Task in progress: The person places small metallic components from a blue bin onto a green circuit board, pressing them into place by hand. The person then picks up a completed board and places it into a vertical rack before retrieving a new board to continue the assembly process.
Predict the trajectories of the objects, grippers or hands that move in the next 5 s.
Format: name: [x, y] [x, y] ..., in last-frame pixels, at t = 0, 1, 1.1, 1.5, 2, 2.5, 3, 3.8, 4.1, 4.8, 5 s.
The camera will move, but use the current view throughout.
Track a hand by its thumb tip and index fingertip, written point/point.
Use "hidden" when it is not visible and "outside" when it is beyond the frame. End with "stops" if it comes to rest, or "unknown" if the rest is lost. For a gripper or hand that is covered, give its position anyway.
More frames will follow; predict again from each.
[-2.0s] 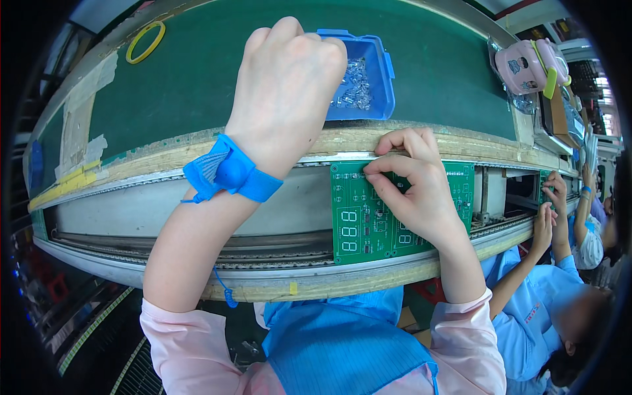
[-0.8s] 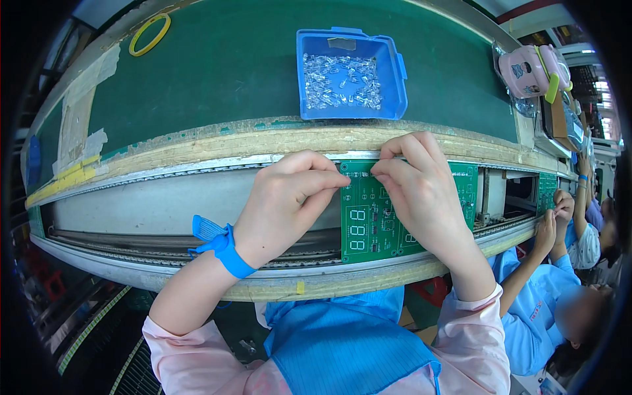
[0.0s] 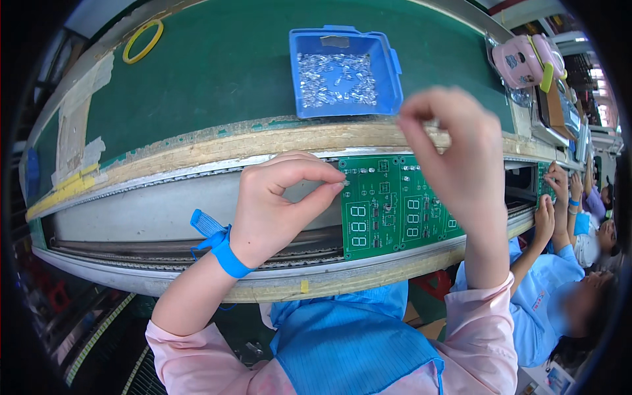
left hand: [330, 192]/[336, 179] [323, 177]/[328, 171] [324, 177]/[329, 171] [329, 176]/[333, 171] [336, 177]/[337, 174] [339, 182]/[339, 174] [345, 184]/[345, 176] [343, 183]/[347, 175] [342, 189]/[339, 182] [344, 204]/[337, 198] [343, 205]/[335, 197]
right hand: [413, 122]/[414, 118] [359, 83]/[361, 75] [359, 82]/[362, 75] [371, 88]/[375, 84] [395, 163]/[380, 154] [395, 190]/[386, 177] [379, 175]/[373, 166] [377, 174]/[362, 149] [385, 174]/[361, 133] [361, 81]/[355, 77] [371, 82]/[364, 72]

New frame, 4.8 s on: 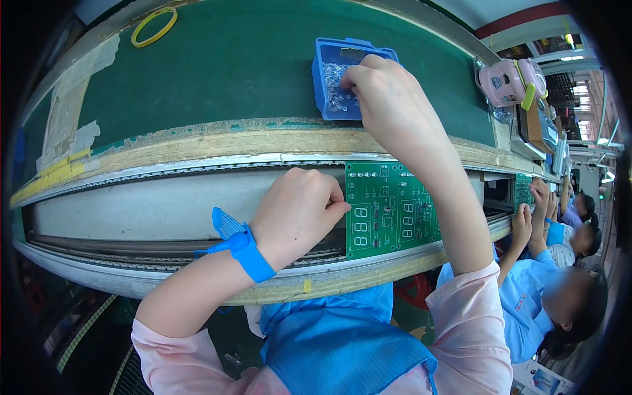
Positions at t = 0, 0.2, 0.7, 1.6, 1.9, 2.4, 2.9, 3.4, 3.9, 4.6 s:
green circuit board with LEDs: [410, 209] [410, 209] [410, 209] [530, 200] stops
blue plastic bin: [354, 81] [362, 84] [373, 88] stops
green circuit board: hidden hidden hidden hidden hidden hidden [132, 294] [153, 331] [176, 357] [175, 278]
left hand: [341, 208]/[333, 202] [341, 208]/[332, 201] [337, 199]/[330, 192] [146, 338]/[144, 335] [143, 327]/[145, 317] [133, 296]/[146, 283] [151, 295]/[152, 294] [194, 330]/[172, 321] [188, 333]/[172, 309] [138, 298]/[154, 289]
right hand: [364, 93]/[358, 90] [372, 95]/[365, 86] [380, 89]/[374, 83] unknown

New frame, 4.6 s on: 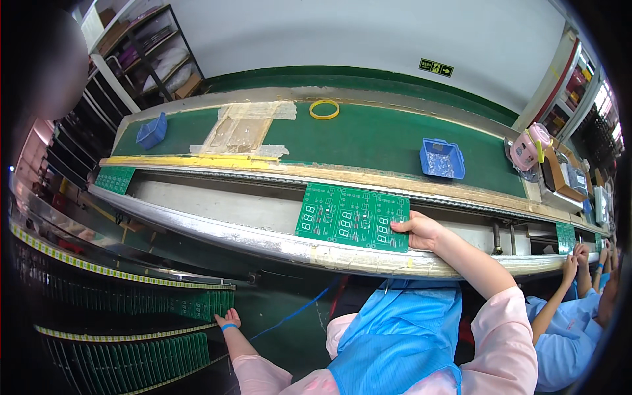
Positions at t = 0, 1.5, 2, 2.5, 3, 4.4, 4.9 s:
green circuit board: [354, 216] [341, 207] [159, 184] stops
green circuit board: [210, 304] [259, 307] [246, 291] [362, 243] [369, 220] [238, 199] [238, 199]
green circuit board: hidden hidden hidden hidden [210, 304] [288, 295] [352, 215]
left hand: [207, 310]/[224, 313] [278, 326]/[266, 315] [293, 326]/[269, 302] [252, 288]/[266, 288] [202, 307]/[222, 305] [312, 308]/[303, 293] [201, 301]/[224, 303]
right hand: [390, 224]/[382, 217] [397, 225]/[391, 219] [353, 213]/[353, 204] [416, 219]/[406, 214] [414, 209]/[405, 208] [359, 275]/[351, 261] [393, 209]/[387, 203]

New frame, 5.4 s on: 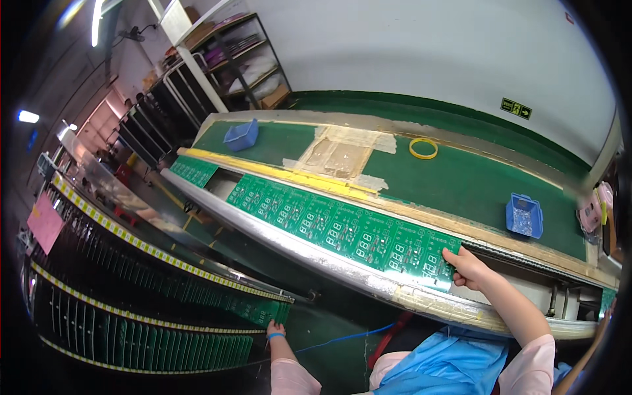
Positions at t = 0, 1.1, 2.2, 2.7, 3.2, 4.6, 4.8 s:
green circuit board: [407, 251] [349, 221] stops
green circuit board: [267, 311] [461, 278] [445, 262] [428, 256] [424, 252] stops
green circuit board: hidden [261, 312] [283, 319] [305, 339] [496, 289] [511, 283] [511, 283]
left hand: [270, 320]/[272, 322] [281, 307]/[287, 318] [306, 336]/[298, 330] [349, 372]/[338, 355] [501, 355]/[504, 346] [501, 217]/[500, 218] [502, 216]/[501, 217]
right hand: [443, 251]/[443, 256] [500, 275]/[495, 265] [492, 264]/[488, 266] [479, 259]/[472, 261] [534, 311]/[532, 291] [520, 224]/[520, 226] [520, 223]/[520, 222]

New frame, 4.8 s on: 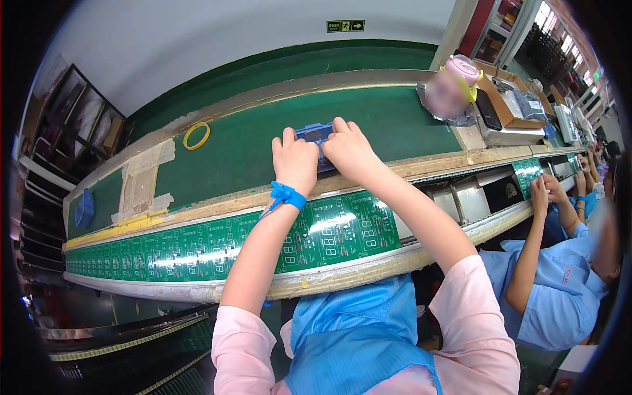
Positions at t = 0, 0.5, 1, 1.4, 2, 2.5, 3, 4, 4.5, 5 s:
left hand: [306, 156]/[307, 158] [314, 148]/[311, 145] [341, 183]/[347, 174] [351, 225]/[363, 211] [351, 227]/[366, 212] [351, 225]/[364, 212] [348, 206]/[353, 198] [354, 207]/[349, 202] [356, 205]/[357, 201] [313, 163]/[312, 162]
right hand: [334, 153]/[334, 151] [336, 146]/[324, 140] [368, 163]/[365, 161] [383, 198]/[375, 193] [380, 203]/[379, 198] [381, 210]/[379, 202] [376, 185]/[375, 182] [319, 159]/[320, 158] [324, 148]/[323, 146] [372, 184]/[363, 179]

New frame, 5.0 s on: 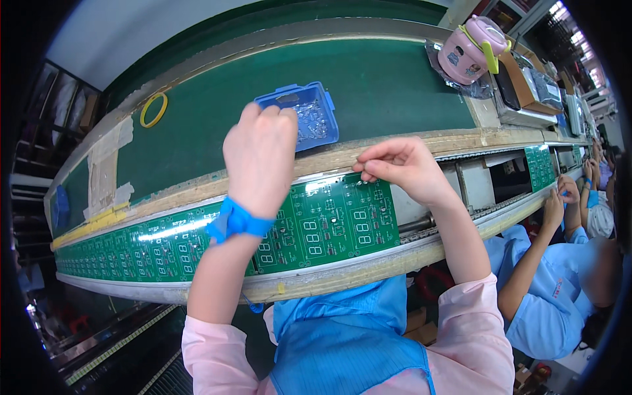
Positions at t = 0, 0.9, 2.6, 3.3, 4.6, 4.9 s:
left hand: [288, 135]/[287, 134] [313, 162]/[321, 148] [326, 209]/[338, 195] [328, 200]/[329, 185] [333, 195]/[335, 183] [334, 194]/[334, 185]
right hand: [366, 165]/[355, 158] [368, 190]/[365, 183] [375, 183]/[387, 171] [364, 191]/[369, 175] [339, 141]/[332, 129] [303, 134]/[306, 131]

